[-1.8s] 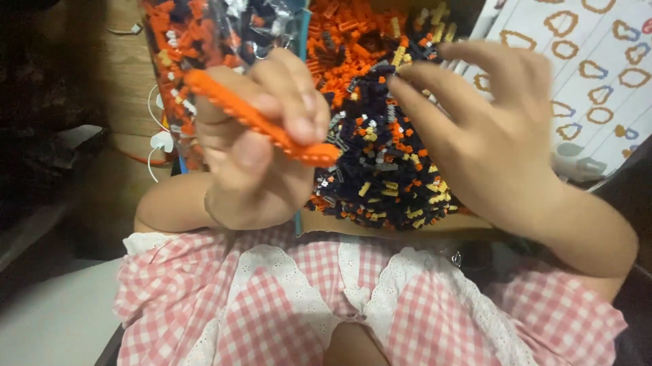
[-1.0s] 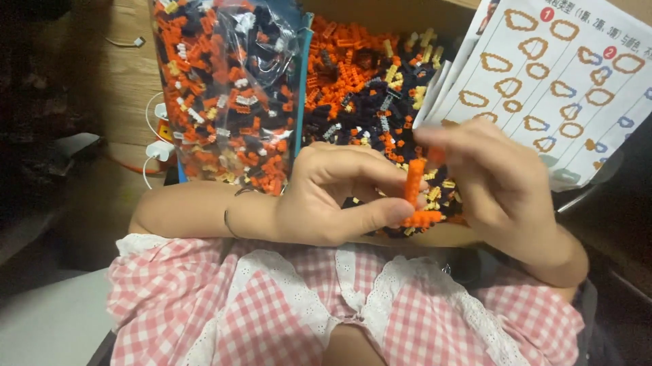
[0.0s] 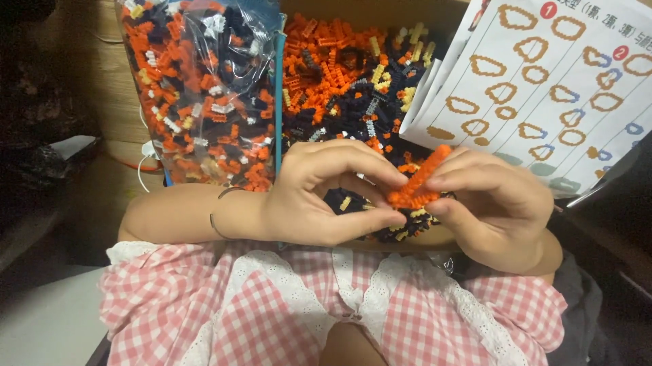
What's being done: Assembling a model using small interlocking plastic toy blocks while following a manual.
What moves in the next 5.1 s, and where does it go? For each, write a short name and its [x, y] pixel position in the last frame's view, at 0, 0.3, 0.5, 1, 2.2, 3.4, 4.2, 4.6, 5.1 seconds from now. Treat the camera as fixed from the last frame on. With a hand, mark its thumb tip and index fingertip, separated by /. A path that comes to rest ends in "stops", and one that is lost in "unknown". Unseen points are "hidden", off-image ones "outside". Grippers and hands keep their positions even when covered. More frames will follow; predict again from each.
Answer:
long orange block assembly: [421, 180] [435, 185] [439, 193] [442, 196] [441, 192] stops
left hand: [393, 221]/[397, 179] [394, 225]/[396, 195] [390, 229]/[394, 206] [391, 235]/[397, 211] [397, 234]/[398, 209] stops
right hand: [428, 209]/[436, 187] [438, 210]/[448, 192] [441, 217]/[456, 195] [438, 217]/[457, 197] [436, 223]/[456, 200] [431, 221]/[457, 202] [437, 220]/[455, 201] [435, 219]/[454, 202] [434, 221]/[465, 161]

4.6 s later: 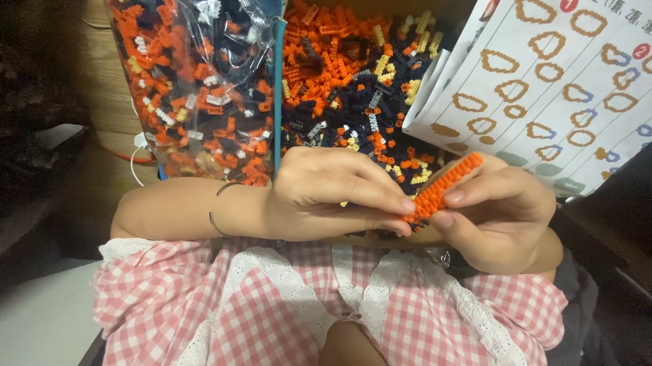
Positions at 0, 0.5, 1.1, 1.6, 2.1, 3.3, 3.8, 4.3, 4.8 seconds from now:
long orange block assembly: [442, 186] [443, 189] [422, 276] [403, 310] [402, 307] [441, 184] [445, 218] [450, 217] [450, 221]
left hand: [402, 232]/[404, 212] [402, 230]/[402, 213] [396, 252]/[398, 237] [399, 292]/[398, 303] [401, 288]/[398, 301] [400, 219]/[408, 193] [396, 229]/[403, 182] [393, 235]/[400, 191] [390, 234]/[395, 200]
right hand: [438, 219]/[459, 202] [437, 221]/[472, 160] [432, 278]/[432, 270] [408, 279]/[423, 315] [410, 284]/outside [432, 212]/[455, 164] [435, 237]/[461, 204] [441, 239]/[463, 204] [439, 244]/[459, 208]

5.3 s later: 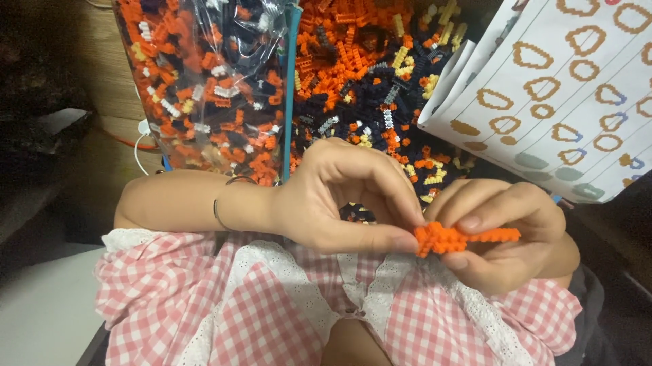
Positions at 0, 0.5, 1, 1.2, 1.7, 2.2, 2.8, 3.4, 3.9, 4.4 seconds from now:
long orange block assembly: [463, 238] [461, 251] [450, 227] [442, 222] [450, 223] [451, 213] [449, 206] [459, 208] [460, 209] [461, 198]
left hand: [402, 248]/[406, 221] [400, 255]/[404, 227] [404, 235]/[403, 207] [405, 230]/[404, 199] [410, 233]/[419, 183] [408, 229]/[422, 186] [404, 221]/[415, 183] [406, 225]/[415, 181] [410, 231]/[413, 196] [407, 224]/[408, 188]
right hand: [447, 258]/[473, 225] [443, 273]/[470, 240] [429, 246]/[453, 220] [426, 247]/[451, 215] [428, 242]/[450, 214] [425, 231]/[442, 185] [431, 224]/[453, 176] [442, 232]/[497, 176] [446, 226]/[515, 163] [449, 216]/[497, 156]

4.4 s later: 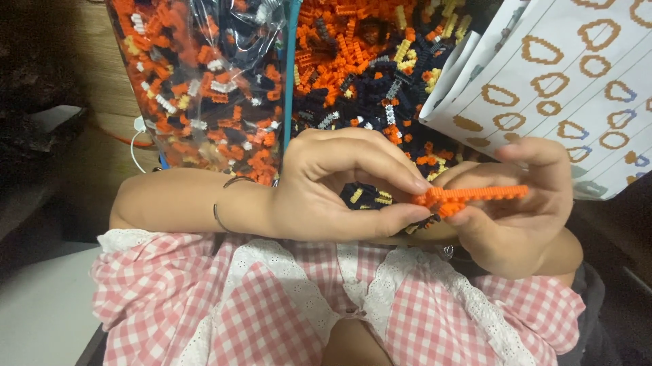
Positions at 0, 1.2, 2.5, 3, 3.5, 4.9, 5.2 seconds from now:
long orange block assembly: [470, 195] [466, 192] [467, 192] [466, 192] [460, 188] [463, 173] [460, 201]
left hand: [414, 222]/[415, 186] [411, 222]/[420, 187] [412, 223]/[418, 187] [412, 224]/[419, 189] [409, 223]/[415, 187] [424, 197]/[431, 158] [420, 213]/[425, 181]
right hand: [456, 213]/[507, 152] [456, 222]/[481, 209] [456, 221]/[477, 201] [455, 217]/[478, 203] [450, 216]/[475, 196] [439, 187]/[443, 161] [432, 207]/[443, 181]

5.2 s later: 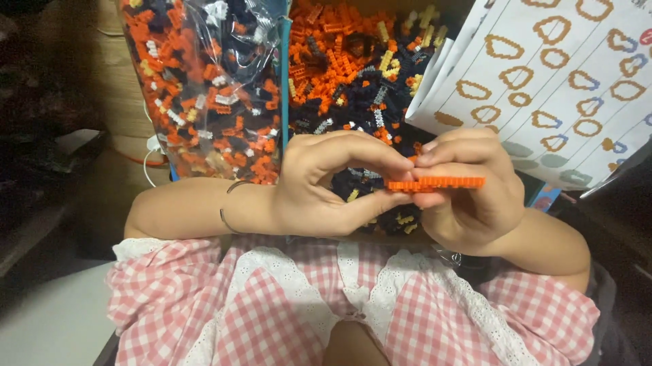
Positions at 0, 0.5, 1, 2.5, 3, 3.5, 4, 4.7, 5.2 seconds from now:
long orange block assembly: [435, 184] [439, 183] [444, 193] [420, 211] [422, 199] [421, 217] [435, 183] [438, 159] [429, 151]
left hand: [400, 198]/[398, 165] [403, 208]/[401, 183] [406, 203]/[404, 190] [401, 205]/[410, 210] [410, 201]/[413, 199] [403, 213]/[412, 218] [395, 191]/[404, 165] [398, 186]/[389, 121] [389, 174]/[377, 130]
right hand: [411, 192]/[420, 168] [433, 198]/[419, 169] [416, 199]/[426, 180] [408, 215]/[413, 198] [405, 207]/[423, 184] [412, 212]/[425, 200] [421, 194]/[425, 179] [446, 161]/[439, 163] [472, 143]/[468, 130]

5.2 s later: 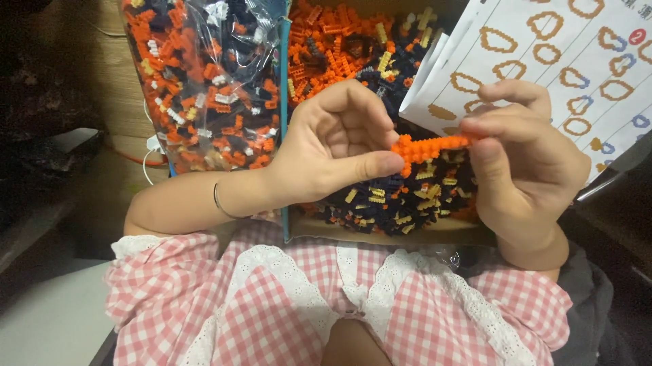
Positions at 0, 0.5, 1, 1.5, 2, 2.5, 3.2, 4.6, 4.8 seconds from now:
long orange block assembly: [430, 148] [368, 59] [350, 69] [349, 74] [396, 139] [406, 149] [408, 140] [408, 146] [408, 146]
small orange block: hidden hidden hidden hidden [424, 234] [427, 162] [423, 156] [419, 146] [420, 145]
left hand: [391, 170]/[379, 127] [333, 90]/[320, 53] [303, 91]/[290, 62] [307, 99]/[289, 73] [352, 147]/[331, 112] [364, 168]/[365, 135] [377, 176]/[385, 127] [390, 175]/[396, 144] [389, 174]/[396, 143]
right hand: [471, 141]/[467, 128] [400, 159]/[395, 145] [366, 98]/[357, 86] [353, 107]/[365, 101] [429, 232]/[413, 228] [443, 175]/[445, 149] [422, 168]/[435, 148] [421, 158]/[437, 137] [422, 158]/[436, 137]

